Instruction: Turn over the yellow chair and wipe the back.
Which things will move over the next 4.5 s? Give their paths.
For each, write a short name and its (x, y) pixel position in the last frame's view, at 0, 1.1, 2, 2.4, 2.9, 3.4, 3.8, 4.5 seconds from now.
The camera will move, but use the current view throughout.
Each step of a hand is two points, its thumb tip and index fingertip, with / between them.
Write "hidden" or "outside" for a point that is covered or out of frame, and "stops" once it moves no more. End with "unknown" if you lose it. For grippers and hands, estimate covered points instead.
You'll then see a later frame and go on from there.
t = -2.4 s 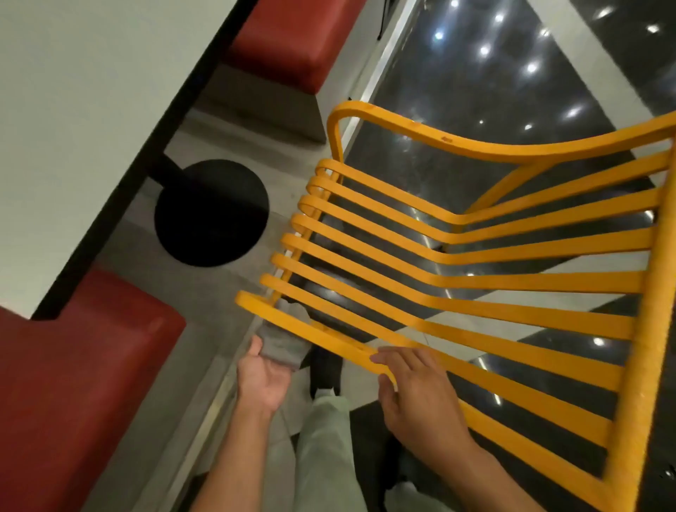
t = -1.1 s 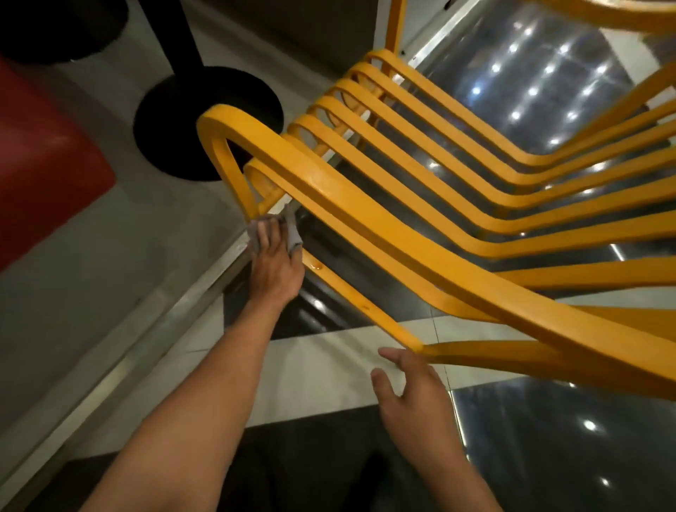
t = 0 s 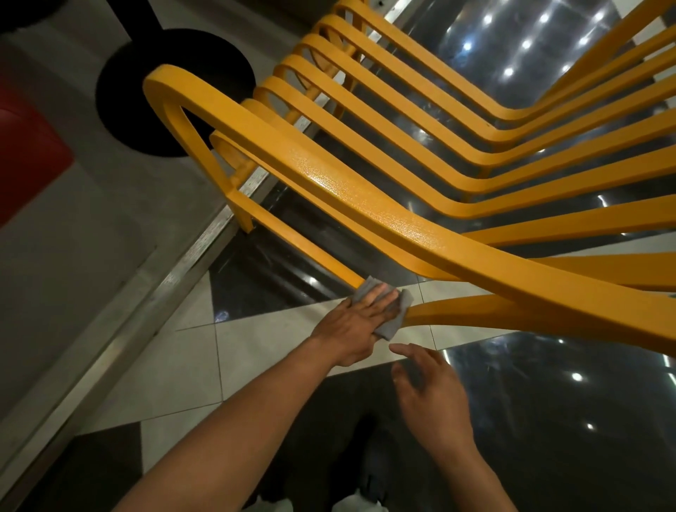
gray rag: (383, 306) (374, 333) (373, 305) (316, 251) (300, 225) (352, 267) (280, 218) (393, 334)
left hand: (374, 330)/(398, 295) (357, 323)/(365, 326) (379, 293)/(395, 315) (306, 234)/(312, 252) (309, 230)/(299, 233) (356, 275)/(361, 262) (285, 226)/(278, 216) (393, 340)/(393, 321)
right hand: (396, 365)/(391, 343) (394, 340)/(394, 320) (392, 327)/(389, 312) (395, 331)/(396, 315) (377, 336)/(380, 321) (385, 339)/(383, 326) (379, 343)/(377, 329) (412, 379)/(422, 348)

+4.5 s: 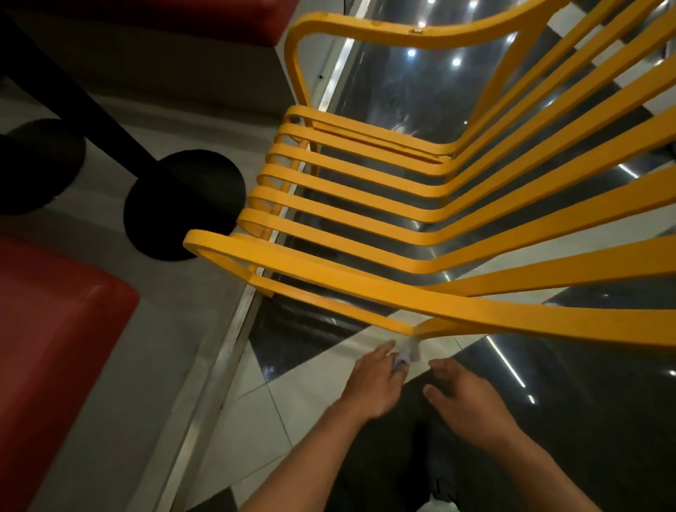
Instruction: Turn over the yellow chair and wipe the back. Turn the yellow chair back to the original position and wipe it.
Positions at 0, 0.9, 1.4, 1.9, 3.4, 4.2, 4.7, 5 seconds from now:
gray rag: (406, 355) outside hidden outside outside outside outside (426, 19)
left hand: (406, 360)/(403, 344) outside unknown
right hand: (425, 387)/(428, 360) outside unknown

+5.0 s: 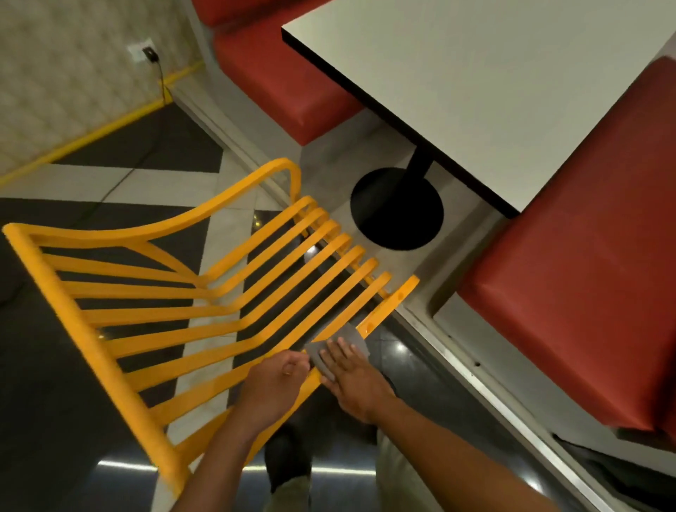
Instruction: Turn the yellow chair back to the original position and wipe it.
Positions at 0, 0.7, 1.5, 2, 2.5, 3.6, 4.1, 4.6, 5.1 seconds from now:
gray rag: (339, 348) (398, 289) (361, 328) (405, 301) (332, 383) (420, 278) (349, 354) (325, 400) (383, 382)
left hand: (303, 359)/(309, 359) (336, 369)/(326, 360) (318, 386)/(310, 371) (316, 394)/(317, 379) (306, 406)/(297, 388) (325, 399)/(320, 380) (330, 409)/(323, 390) (325, 427)/(316, 407) (363, 397)/(362, 402)
right hand: (325, 376)/(325, 345) (392, 295)/(384, 290) (357, 344)/(348, 330) (389, 287)/(397, 294) (311, 371)/(318, 373) (425, 280)/(421, 289) (357, 335)/(350, 337) (323, 385)/(311, 394) (384, 359)/(375, 364)

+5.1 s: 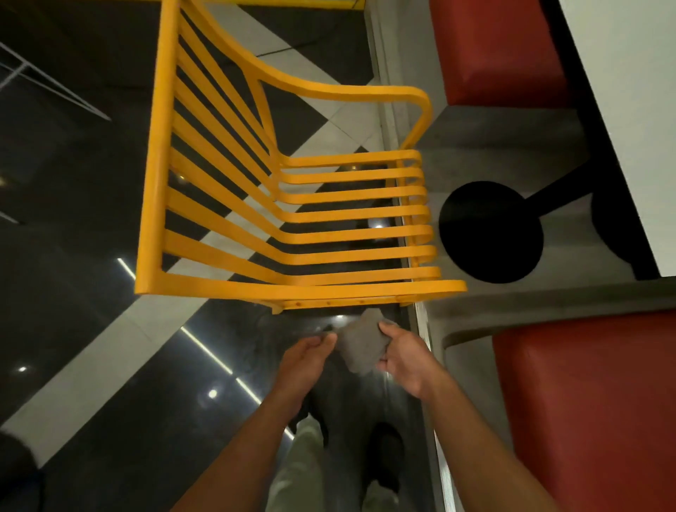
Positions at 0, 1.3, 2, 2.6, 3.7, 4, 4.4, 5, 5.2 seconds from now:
gray rag: (362, 341) (307, 302) (335, 301) (387, 300) (367, 301) (313, 301) (312, 317) (388, 312) (327, 314)
left hand: (336, 337)/(331, 342) (318, 318)/(305, 298) (341, 312)/(331, 293) (409, 311)/(398, 289) (370, 306)/(365, 292) (302, 314)/(304, 299) (310, 313)/(309, 311) (385, 305)/(388, 304) (324, 307)/(326, 305)
right hand: (379, 324)/(367, 324) (372, 332)/(368, 345) (409, 324)/(399, 336) (422, 324)/(419, 328) (412, 332)/(410, 340) (406, 334)/(404, 338) (414, 328)/(411, 335) (436, 321)/(430, 325) (421, 324)/(417, 329)

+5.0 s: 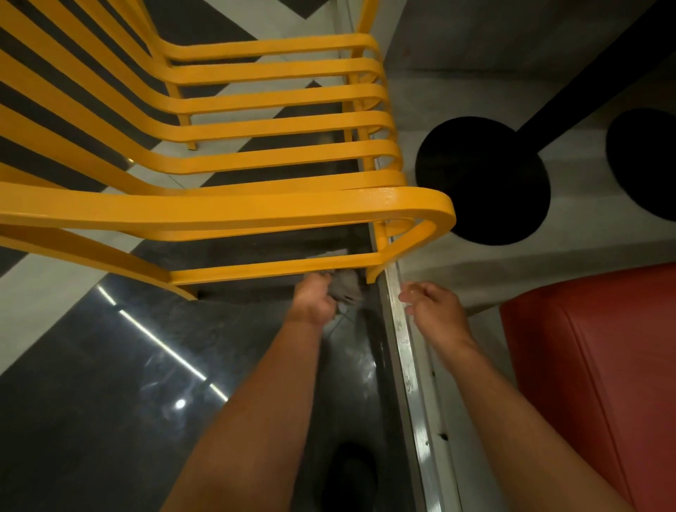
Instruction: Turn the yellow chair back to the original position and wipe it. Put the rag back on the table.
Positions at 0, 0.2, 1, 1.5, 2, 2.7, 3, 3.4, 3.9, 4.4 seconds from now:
gray rag: (338, 281) (249, 289) (177, 338) hidden hidden hidden hidden hidden hidden hidden
left hand: (333, 270)/(338, 269) (243, 279)/(247, 276) (178, 324)/(205, 332) unknown
right hand: (406, 285)/(400, 294) (382, 290)/(378, 301) (178, 340)/(199, 267) unknown

